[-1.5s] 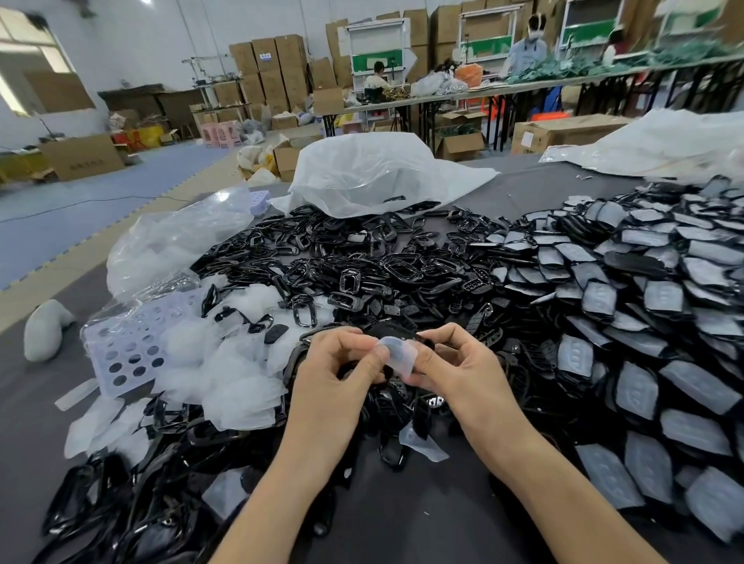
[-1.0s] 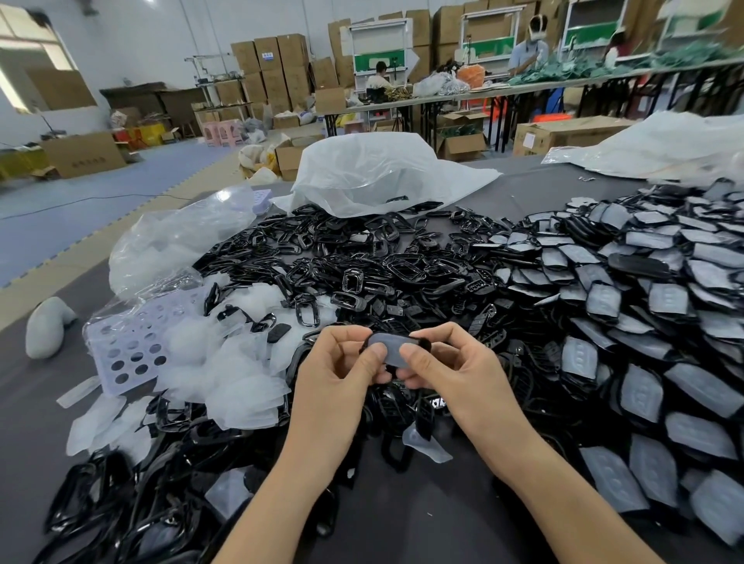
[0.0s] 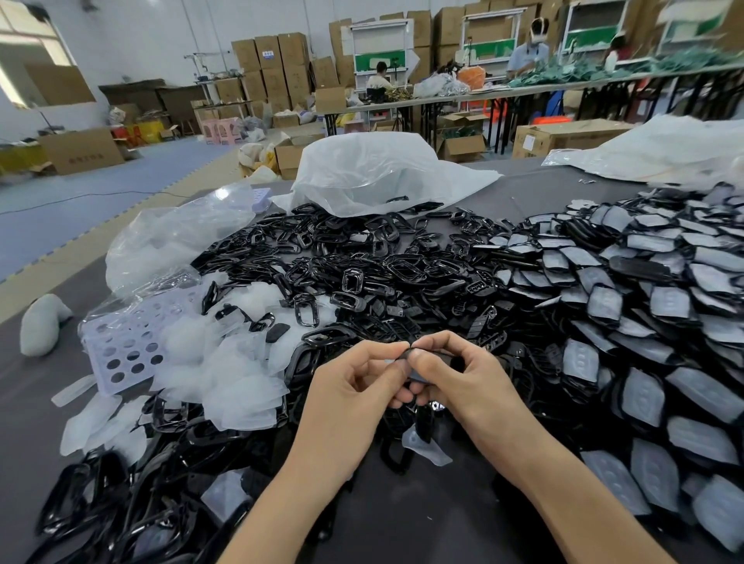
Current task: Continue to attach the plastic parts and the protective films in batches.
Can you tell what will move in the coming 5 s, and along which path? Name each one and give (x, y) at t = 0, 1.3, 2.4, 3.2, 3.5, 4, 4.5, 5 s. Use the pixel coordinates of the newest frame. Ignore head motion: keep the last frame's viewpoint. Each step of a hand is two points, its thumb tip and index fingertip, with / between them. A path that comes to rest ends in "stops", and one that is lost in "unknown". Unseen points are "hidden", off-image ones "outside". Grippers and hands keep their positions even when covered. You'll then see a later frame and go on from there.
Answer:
glossy black key fob frame: hidden hidden hidden (406, 336) (411, 333) (399, 349) (433, 340) (424, 334)
black plastic button insert: hidden hidden hidden (347, 317) (394, 332) (397, 349) (433, 340) (424, 334)
left hand: (403, 366)/(411, 354) (382, 349)/(394, 352) (255, 317)/(260, 323) (350, 324)/(361, 306) (389, 336)/(390, 328) (392, 349)/(396, 324) (300, 326)/(286, 314) (302, 296)/(300, 290)
right hand: (409, 358)/(406, 352) (399, 368)/(399, 356) (315, 286)/(314, 262) (426, 328)/(423, 319) (432, 333)/(431, 328) (415, 342)/(412, 338) (429, 340)/(435, 334) (433, 334)/(440, 328)

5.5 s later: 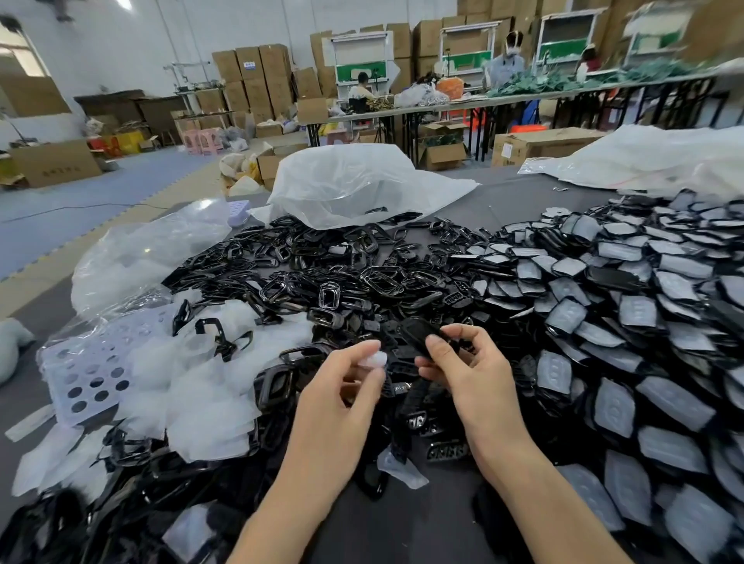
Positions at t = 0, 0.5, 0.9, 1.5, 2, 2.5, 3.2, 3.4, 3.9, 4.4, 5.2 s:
glossy black key fob frame: (423, 337) (383, 348) (368, 353) (386, 364) (388, 368) (404, 373) (392, 369) (395, 380) (412, 381) (423, 370) (421, 376)
black plastic button insert: (423, 337) (383, 348) hidden hidden hidden hidden hidden hidden hidden hidden hidden
translucent protective film: (373, 359) (388, 371) (368, 361) (380, 366) (383, 368) (399, 373) (387, 369) (393, 380) (410, 382) (422, 371) (420, 377)
left hand: (378, 369)/(389, 349) (373, 364)/(378, 361) (354, 357)/(348, 350) (379, 369)/(379, 356) (377, 375)/(372, 370) (366, 373)/(387, 360) (364, 370)/(376, 364) (374, 378)/(388, 369) (377, 378)/(399, 354) (405, 404)/(436, 388) (419, 432)/(448, 430)
right hand: (427, 338)/(436, 331) (394, 357)/(398, 345) (388, 356)/(381, 347) (391, 361)/(389, 350) (378, 371)/(385, 358) (379, 372)/(382, 360) (395, 357)/(380, 354) (387, 367)/(386, 365) (400, 361)/(410, 365) (414, 349)/(429, 353) (411, 353)/(431, 359)

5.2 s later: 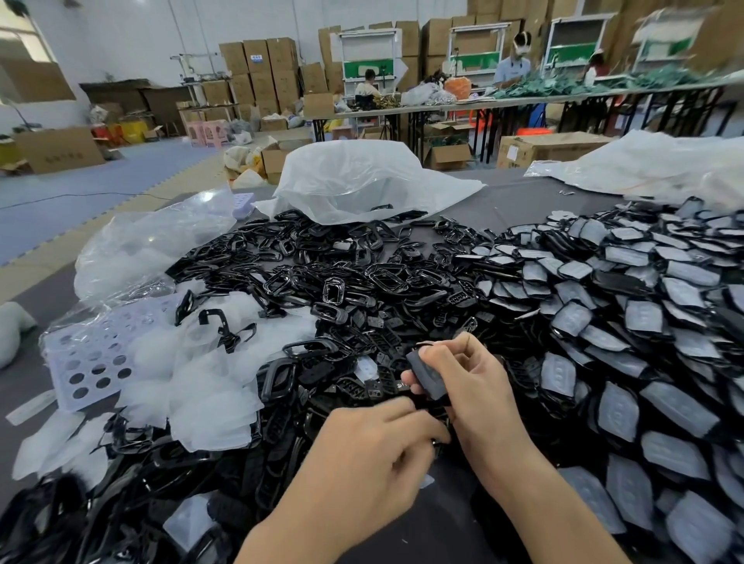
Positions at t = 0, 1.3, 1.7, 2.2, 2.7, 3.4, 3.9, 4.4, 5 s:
glossy black key fob frame: (427, 373) (587, 234) hidden hidden hidden hidden hidden hidden hidden
translucent protective film: (425, 374) (587, 232) hidden hidden hidden hidden hidden hidden hidden
glossy black key fob frame: hidden hidden hidden (385, 345) (430, 341) (383, 356) (373, 360) (377, 366) (401, 355)
black plastic button insert: hidden hidden hidden hidden hidden (366, 357) (370, 360) (374, 366) (401, 355)
left hand: (424, 429)/(453, 428) (341, 396)/(352, 367) (286, 396)/(277, 390) (365, 345)/(366, 327) (377, 381)/(372, 379) (370, 364)/(372, 358) (355, 350)/(358, 346) (360, 360)/(367, 342) (243, 341)/(237, 356)
right hand: (417, 350)/(437, 357) (557, 231)/(615, 221) (416, 345)/(416, 300) (415, 341)/(401, 334) (447, 333)/(433, 325) (396, 354)/(385, 340) (392, 352)/(375, 339) (376, 372)/(369, 354) (402, 352)/(399, 337)

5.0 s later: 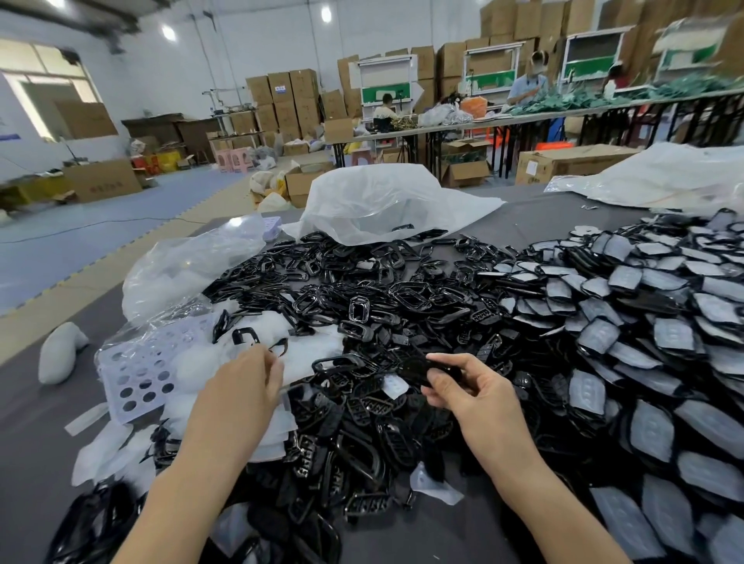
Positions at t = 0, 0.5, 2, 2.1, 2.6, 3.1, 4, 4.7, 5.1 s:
glossy black key fob frame: (428, 372) (430, 353) (425, 376) (415, 377) (413, 379) (435, 391) (440, 382) (414, 378) (588, 275)
black plastic button insert: (428, 372) (430, 353) (425, 376) hidden hidden hidden hidden hidden hidden
translucent protective film: hidden (402, 369) (410, 390) (403, 385) (407, 381) (430, 393) (439, 384) (409, 381) hidden
left hand: (277, 358)/(271, 372) (399, 373)/(401, 389) (396, 382)/(394, 380) (392, 379)/(389, 381) (392, 381)/(396, 374) (413, 393)/(420, 390) (406, 390)/(426, 376) (390, 380)/(397, 378) (380, 381)/(393, 368)
right hand: (428, 370)/(425, 355) (439, 359)/(428, 340) (412, 377)/(410, 361) (411, 376)/(406, 362) (415, 376)/(409, 361) (414, 385)/(411, 379) (426, 368)/(429, 366) (419, 376)/(409, 364) (572, 258)/(633, 250)

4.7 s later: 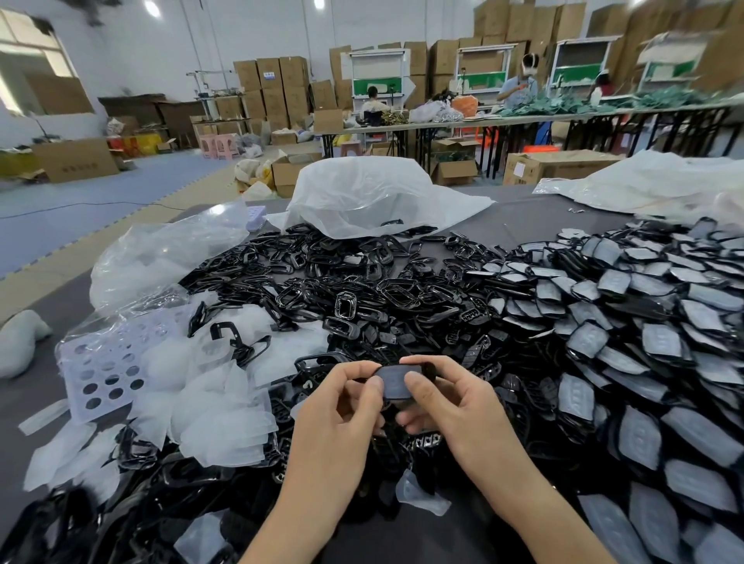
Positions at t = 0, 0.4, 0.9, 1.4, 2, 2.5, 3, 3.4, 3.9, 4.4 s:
glossy black key fob frame: (403, 379) (583, 277) (606, 291) stops
glossy black key fob frame: hidden hidden hidden (391, 332) (410, 361) (408, 363) (389, 373) (384, 374) (381, 397) (394, 381)
black plastic button insert: hidden hidden hidden hidden (336, 357) (350, 361) (365, 374) (373, 375) (378, 398) (392, 381)
left hand: (377, 381)/(386, 378) (367, 382)/(381, 368) (312, 389)/(309, 369) (339, 400)/(326, 389) (319, 347)/(330, 352) (344, 360)/(349, 360) (369, 375)/(380, 353) (379, 375)/(371, 359) (386, 405)/(392, 358) (365, 378)/(376, 357)
right hand: (408, 377)/(398, 364) (568, 259)/(627, 253) (344, 360)/(326, 324) (417, 336)/(408, 333) (431, 360)/(418, 355) (427, 361)/(416, 355) (409, 373)/(395, 369) (405, 373)/(386, 361) (399, 380)/(378, 374) (399, 385)/(397, 374)

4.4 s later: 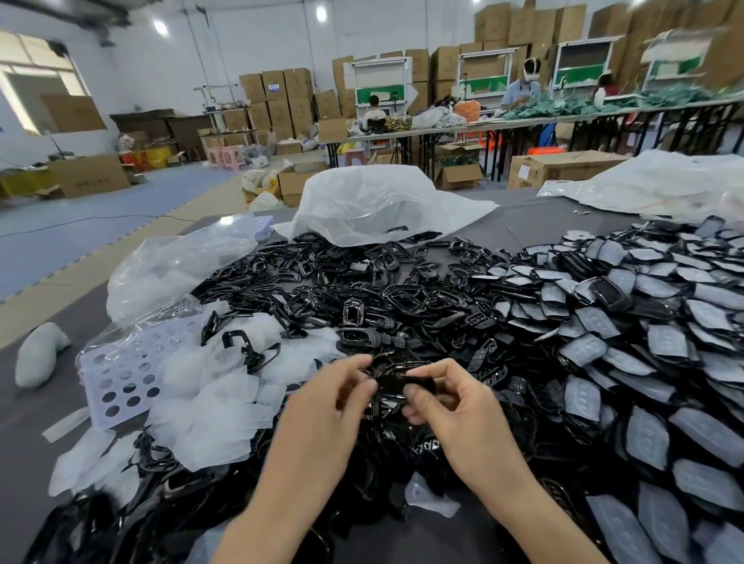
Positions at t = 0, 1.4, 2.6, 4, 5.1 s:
glossy black key fob frame: (401, 385) (408, 377) (405, 381) (441, 393) (590, 227)
translucent protective film: hidden (400, 398) (401, 384) (440, 394) (590, 226)
left hand: (373, 382)/(383, 362) (385, 386)/(385, 383) (386, 388)/(397, 381) (394, 397)/(416, 383) (375, 389)/(389, 375)
right hand: (406, 389)/(404, 379) (408, 385)/(410, 376) (412, 378)/(402, 373) (431, 371)/(451, 387) (578, 235)/(646, 220)

